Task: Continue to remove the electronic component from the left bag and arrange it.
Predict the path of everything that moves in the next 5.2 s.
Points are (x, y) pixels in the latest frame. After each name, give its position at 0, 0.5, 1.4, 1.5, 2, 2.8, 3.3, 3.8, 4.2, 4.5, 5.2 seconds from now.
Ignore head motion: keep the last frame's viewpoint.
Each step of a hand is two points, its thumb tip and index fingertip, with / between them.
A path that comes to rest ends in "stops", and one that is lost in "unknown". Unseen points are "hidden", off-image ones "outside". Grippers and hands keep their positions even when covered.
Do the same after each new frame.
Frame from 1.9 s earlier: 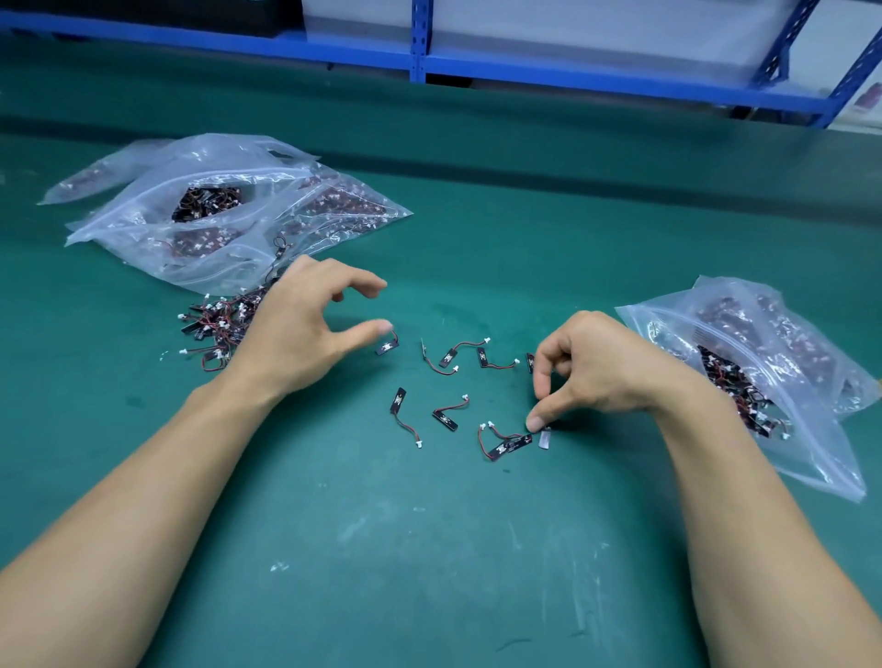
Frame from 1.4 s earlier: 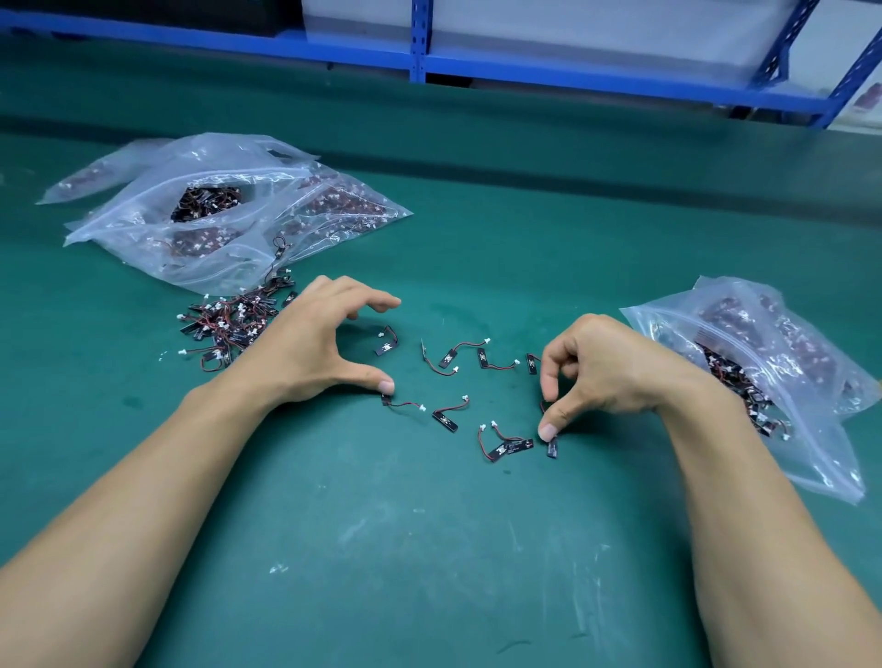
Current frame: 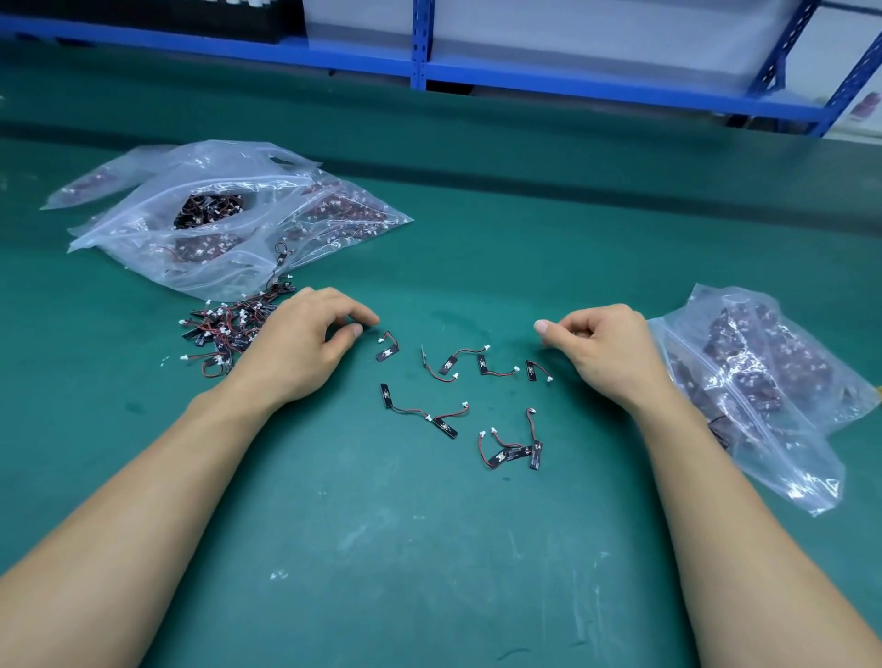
bunch of small black wired components: (466, 402) (466, 402) (466, 402) (466, 402) (466, 402) (493, 408) (466, 403) stops
left hand: (356, 326)/(374, 323) (355, 322)/(371, 317) (358, 324)/(372, 317) (358, 324)/(372, 318) (432, 355)/(436, 342) (483, 446)/(473, 445) (352, 310)/(373, 298) (348, 318)/(381, 304) (406, 350)/(424, 352) (397, 339)/(412, 342) (383, 329)/(404, 322)

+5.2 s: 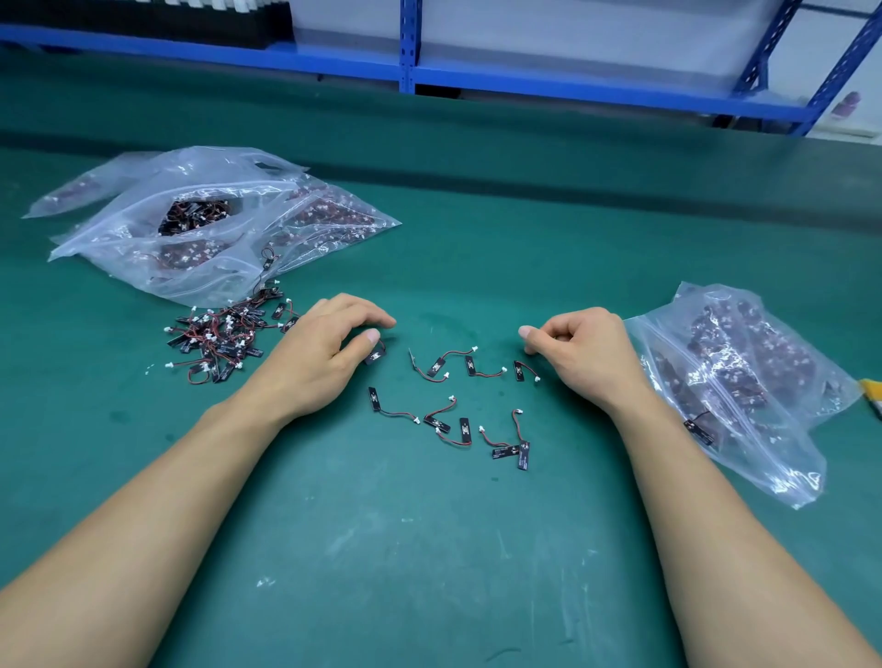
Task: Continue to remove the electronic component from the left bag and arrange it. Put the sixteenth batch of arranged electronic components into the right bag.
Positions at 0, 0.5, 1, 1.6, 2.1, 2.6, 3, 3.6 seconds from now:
bunch of small black wired components: (455, 405) (455, 405) (455, 405) (455, 405) (483, 418) (491, 407) (484, 412) (460, 422)
left hand: (370, 332)/(391, 325) (362, 331)/(387, 315) (363, 332)/(387, 316) (380, 328)/(397, 321) (503, 505)/(507, 351) (509, 421)/(507, 408) (524, 438)/(498, 370) (476, 392)/(474, 345)
right hand: (525, 325)/(533, 354) (524, 326)/(532, 356) (525, 326)/(533, 355) (527, 321)/(533, 351) (535, 310)/(535, 341) stops

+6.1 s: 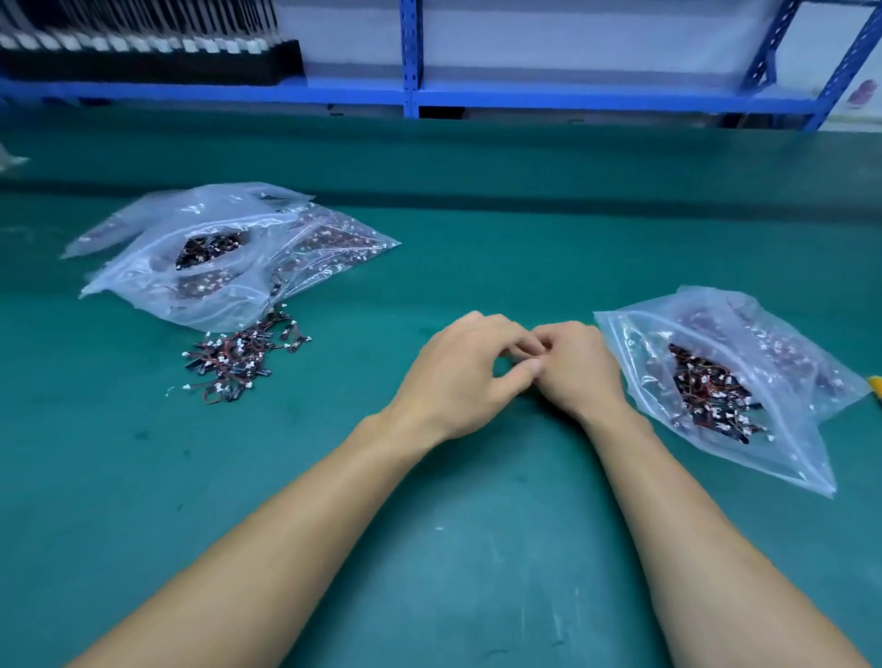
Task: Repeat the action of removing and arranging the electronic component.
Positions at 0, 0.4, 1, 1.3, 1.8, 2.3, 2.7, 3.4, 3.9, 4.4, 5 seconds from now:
bunch of small black wired components: hidden (270, 335) (438, 359) (432, 354) (429, 352) (430, 351) (427, 353) (411, 350) (432, 357) (443, 356) (457, 347)
left hand: (538, 361)/(538, 351) (381, 353)/(318, 321) (412, 381)/(428, 327) (399, 375)/(406, 326) (361, 345)/(362, 328) (381, 347)/(391, 334) (401, 367)/(421, 335) (383, 375)/(410, 353) (382, 370)/(398, 356) (390, 364)/(396, 364) (389, 356)/(397, 351)
right hand: (520, 342)/(527, 362) (513, 336)/(528, 362) (499, 335)/(512, 357) (447, 387)/(443, 376) (474, 377)/(470, 378) (492, 346)/(490, 347) (435, 386)/(424, 359) (452, 380)/(431, 355) (452, 362)/(437, 345) (458, 344)/(458, 348) (467, 328)/(462, 338)

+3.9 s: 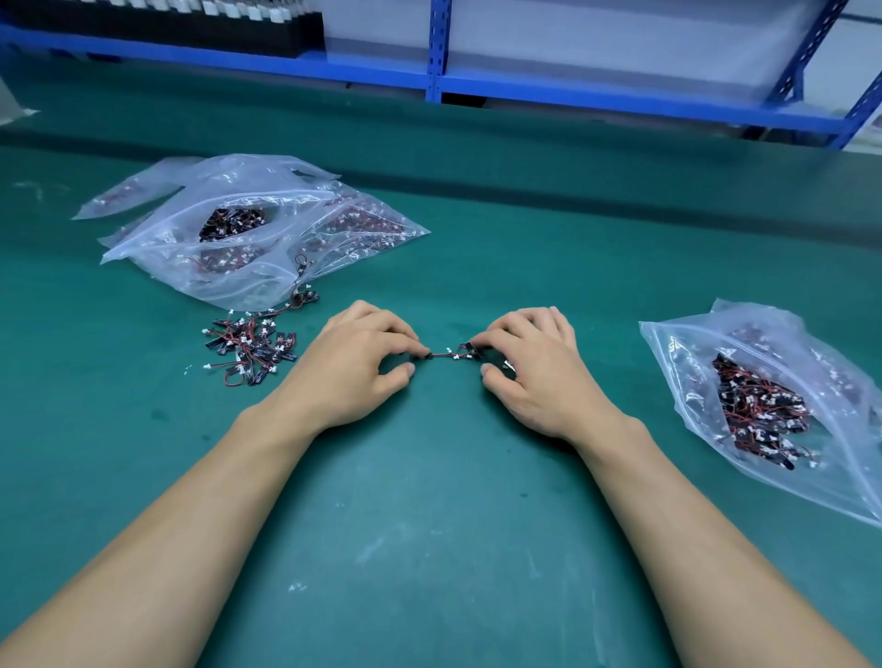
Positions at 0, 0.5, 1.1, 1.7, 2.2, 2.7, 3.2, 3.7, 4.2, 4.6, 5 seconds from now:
bunch of small black wired components: (466, 354) (477, 354) (494, 346) (492, 358) (490, 363) (505, 349) (513, 345) (463, 364) (424, 397) (424, 397) (461, 379)
left hand: (413, 364)/(430, 350) (422, 359)/(428, 359) (421, 349)/(429, 345) (473, 383)/(486, 375) (417, 355)/(434, 348) (399, 353)/(410, 336) (413, 348)/(433, 339) (377, 340)/(395, 332) (380, 327)/(394, 315) (377, 328)/(392, 315) (376, 334)/(387, 325)
right hand: (486, 361)/(470, 342) (494, 343)/(493, 347) (506, 327)/(501, 337) (492, 327)/(492, 337) (486, 333)/(486, 351) (516, 313)/(515, 332) (535, 305)/(532, 325) (470, 352)/(470, 368) (451, 374)/(439, 382) (571, 363)/(543, 348) (551, 366)/(548, 371)

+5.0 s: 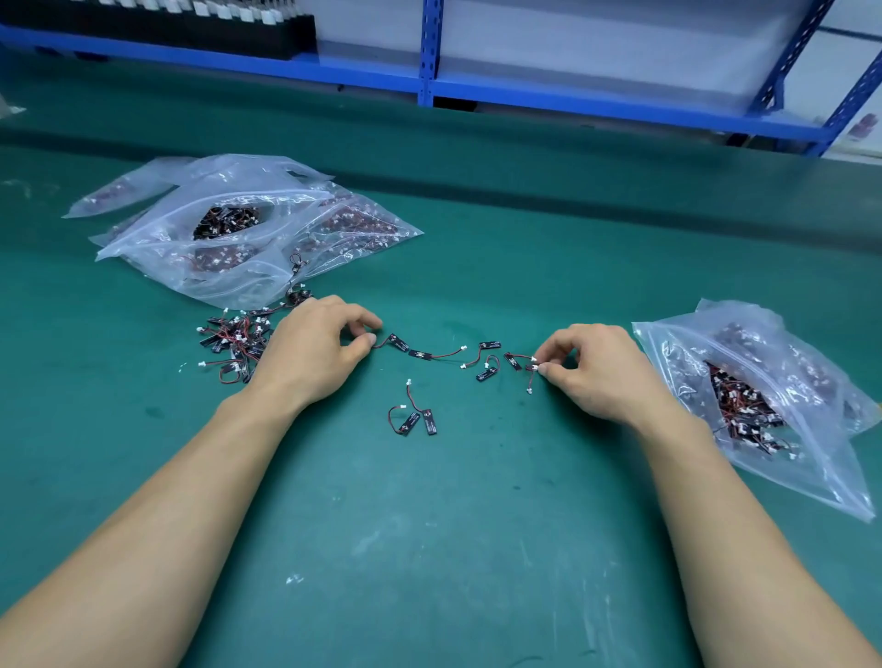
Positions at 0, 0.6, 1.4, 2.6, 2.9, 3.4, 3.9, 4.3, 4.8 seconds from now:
bunch of small black wired components: (455, 375) (453, 375) (454, 397) stops
left hand: (370, 332)/(381, 323) (371, 337)/(400, 339) (303, 330)/(313, 308) (342, 320)/(351, 291) (460, 375)/(475, 348) (421, 352)/(453, 343) (328, 323)/(340, 305) (399, 360)/(408, 333) (391, 344)/(403, 325)
right hand: (542, 364)/(539, 368) (553, 394)/(557, 399) (485, 374)/(489, 390) (494, 357)/(493, 372) (510, 339)/(509, 356) (523, 335)/(520, 349) (531, 331)/(526, 344) stops

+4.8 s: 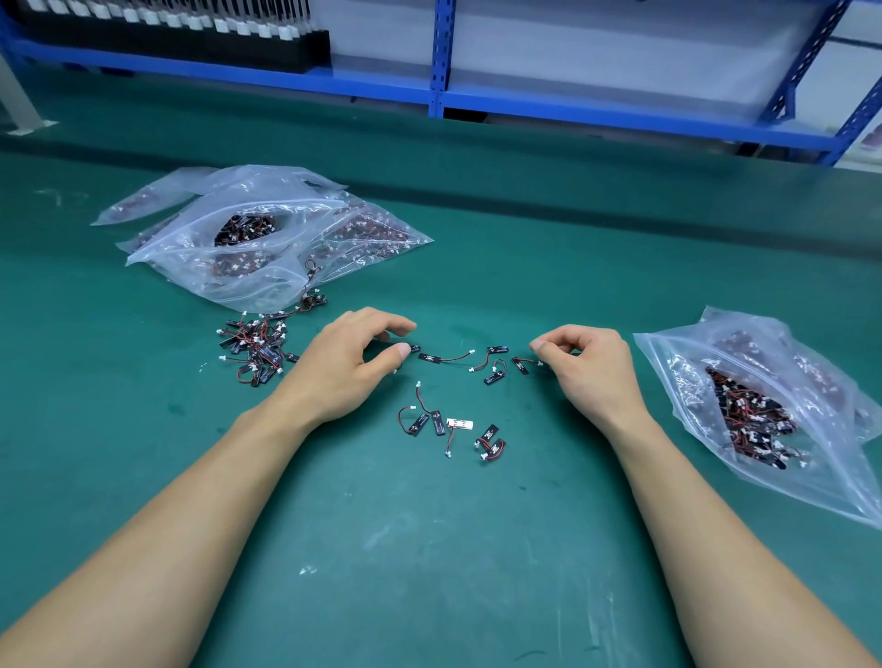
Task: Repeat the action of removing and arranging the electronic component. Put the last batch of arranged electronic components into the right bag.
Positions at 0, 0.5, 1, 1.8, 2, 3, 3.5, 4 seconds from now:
bunch of small black wired components: (462, 398) (462, 398) (462, 398) (462, 398) (462, 398) (478, 402) (488, 381) (486, 388)
left hand: (402, 347)/(414, 329) (384, 334)/(407, 325) (381, 335)/(405, 326) (381, 336)/(405, 328) (381, 338)/(405, 329) (474, 475)/(470, 335) (519, 393)/(521, 379) (517, 392)/(496, 378)
right hand: (538, 342)/(534, 354) (539, 340)/(535, 352) (541, 339)/(537, 351) (540, 340)/(536, 352) (541, 339)/(536, 352) (545, 333)/(538, 340) stops

